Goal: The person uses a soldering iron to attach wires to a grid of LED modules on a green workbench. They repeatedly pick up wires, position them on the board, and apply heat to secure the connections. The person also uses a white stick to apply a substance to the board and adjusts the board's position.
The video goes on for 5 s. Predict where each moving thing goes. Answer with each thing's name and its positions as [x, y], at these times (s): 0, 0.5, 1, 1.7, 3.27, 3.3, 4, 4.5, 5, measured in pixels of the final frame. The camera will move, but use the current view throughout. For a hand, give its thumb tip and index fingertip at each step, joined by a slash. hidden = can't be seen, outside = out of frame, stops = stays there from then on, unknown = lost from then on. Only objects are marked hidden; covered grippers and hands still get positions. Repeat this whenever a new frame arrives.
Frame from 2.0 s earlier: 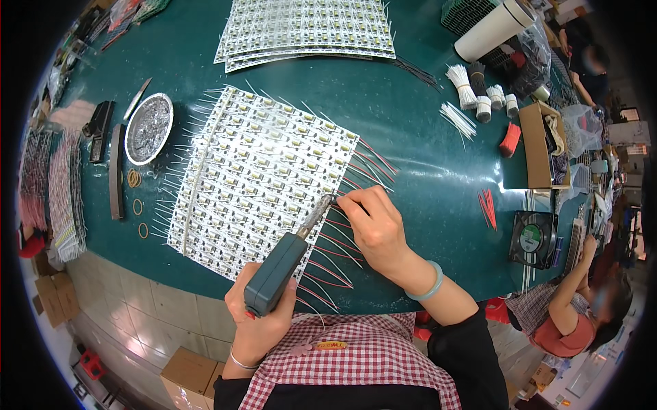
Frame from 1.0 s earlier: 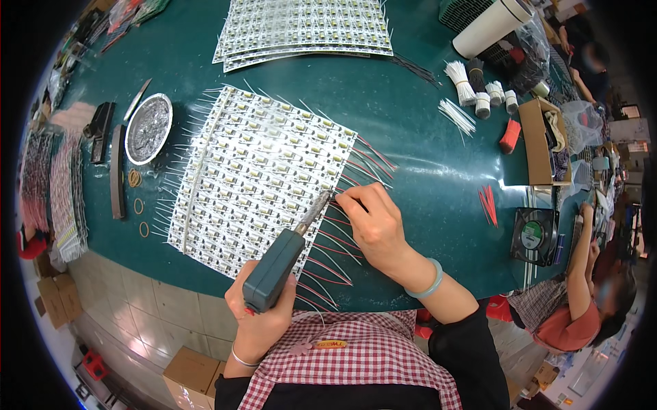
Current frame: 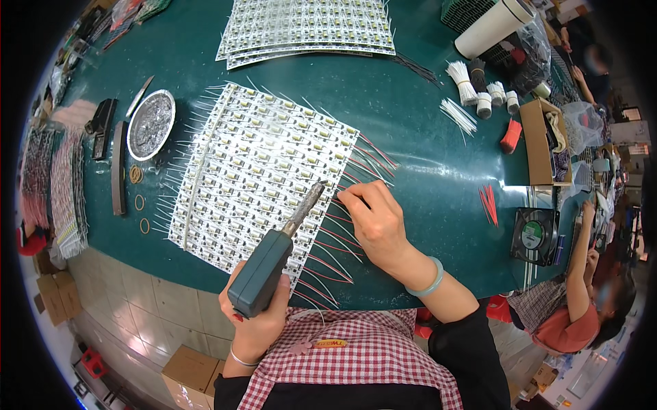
dark green soldering gun: [270, 258] [107, 255] [218, 256] [269, 272] [263, 281] [263, 282] [273, 281] [276, 282] [265, 287]
left hand: [283, 275]/[274, 269] [150, 232]/[127, 224] [237, 284]/[215, 260] [281, 292]/[274, 281] [275, 300]/[267, 287] [276, 300]/[267, 287] [279, 301]/[273, 293] [280, 299]/[274, 295] [275, 308]/[266, 297]
right hand: [352, 207]/[345, 195] [354, 205]/[345, 193] [373, 215]/[365, 206] [344, 219]/[339, 210] [340, 230]/[336, 221] stops

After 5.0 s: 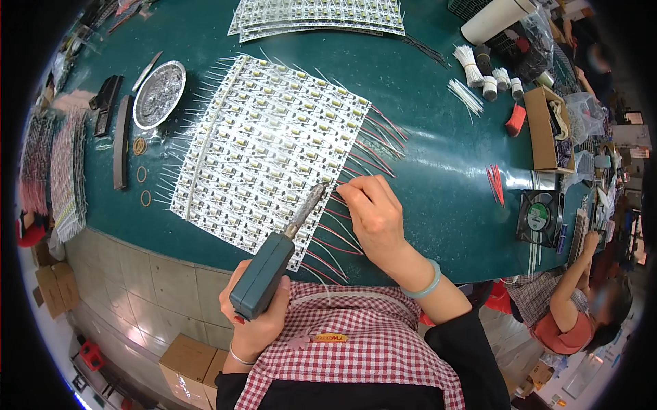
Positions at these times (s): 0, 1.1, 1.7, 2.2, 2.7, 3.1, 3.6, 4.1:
dark green soldering gun: [271, 259] [276, 256] [233, 255] [247, 264] [270, 264] [272, 267] [262, 273] [265, 279]
left hand: [282, 282]/[273, 270] [287, 276]/[279, 268] [261, 281]/[244, 251] [269, 288]/[256, 268] [282, 285]/[275, 277] [282, 287]/[274, 278] [276, 291]/[266, 280] [275, 300]/[268, 288]
right hand: [353, 199]/[345, 189] [354, 199]/[347, 189] [369, 210]/[364, 201] [343, 213]/[339, 205] [343, 210]/[341, 203] [343, 210]/[340, 204] [349, 211]/[346, 204] [338, 224]/[334, 217]

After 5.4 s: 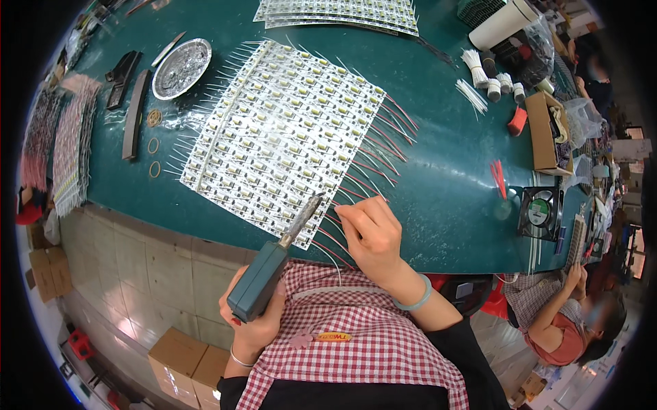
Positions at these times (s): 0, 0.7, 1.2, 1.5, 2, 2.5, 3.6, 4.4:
dark green soldering gun: [266, 266] [274, 272] [266, 274] [269, 274] [270, 273] [265, 278] [266, 287] [259, 300]
left hand: [279, 288]/[271, 273] [281, 294]/[274, 282] [276, 293]/[269, 282] [279, 294]/[272, 281] [279, 293]/[273, 282] [280, 298]/[271, 285] [274, 305]/[269, 297] [272, 315]/[263, 305]

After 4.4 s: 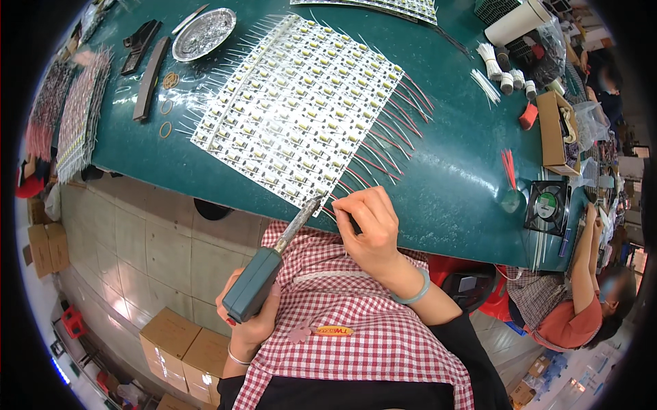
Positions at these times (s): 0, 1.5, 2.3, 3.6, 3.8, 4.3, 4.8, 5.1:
dark green soldering gun: [261, 271] [264, 266] [229, 242] [225, 248] [223, 259] [262, 278] [266, 275] [255, 281]
left hand: [273, 289]/[265, 277] [276, 286]/[267, 274] [249, 276]/[236, 244] [253, 281]/[237, 247] [255, 287]/[238, 256] [279, 300]/[268, 286] [282, 297]/[272, 285] [276, 297]/[264, 287]
right hand: [340, 209]/[341, 205] [342, 205]/[342, 203] [361, 193]/[363, 187] [406, 114]/[407, 110] [343, 205]/[344, 201] [333, 215]/[337, 216] stops

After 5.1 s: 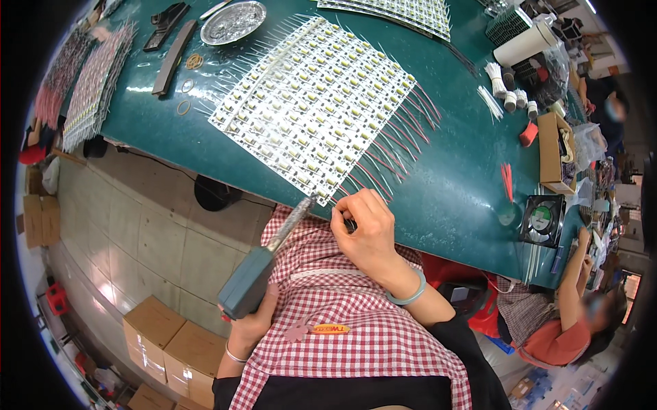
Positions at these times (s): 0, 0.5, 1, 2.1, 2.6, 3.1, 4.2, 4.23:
dark green soldering gun: [254, 270] [199, 241] [127, 100] [138, 83] stops
long white stick: [266, 70] [266, 70] [266, 70] [281, 58] [277, 66] [235, 97] [267, 220] [267, 220]
left hand: [273, 288]/[262, 277] [228, 253]/[212, 233] [134, 102]/[140, 103] [261, 87]/[257, 76] [255, 90]/[248, 90] [208, 167]/[210, 166] [243, 269]/[241, 271] [242, 269]/[241, 271]
right hand: [339, 211]/[344, 211] [340, 212]/[345, 210] [357, 186]/[359, 159] [356, 187]/[353, 162] [358, 183]/[355, 159] stops

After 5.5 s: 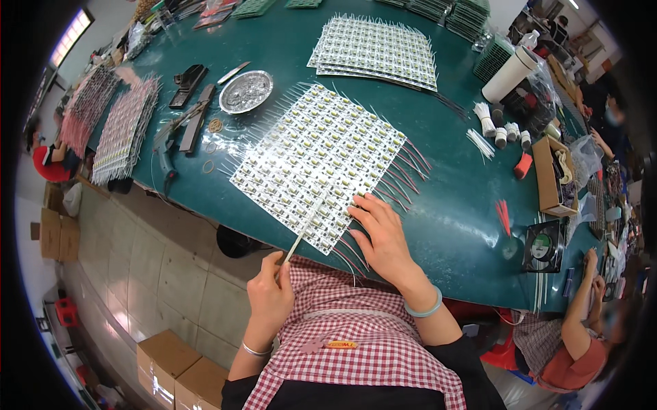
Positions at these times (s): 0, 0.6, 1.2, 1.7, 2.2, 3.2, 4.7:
long white stick: [310, 220] [321, 204] [330, 211] [340, 205] [362, 216] [344, 204] [331, 193]
left hand: [286, 264]/[285, 259] [295, 244]/[295, 236] [300, 255]/[301, 243] [309, 253]/[314, 237] [316, 262]/[322, 246] [309, 265]/[321, 234] [288, 259]/[301, 237]
right hand: [355, 233]/[352, 212] [354, 235]/[352, 212] [357, 235]/[354, 215] [361, 231]/[358, 217] [393, 209]/[393, 203] [374, 185]/[367, 183] [389, 190]/[379, 177]

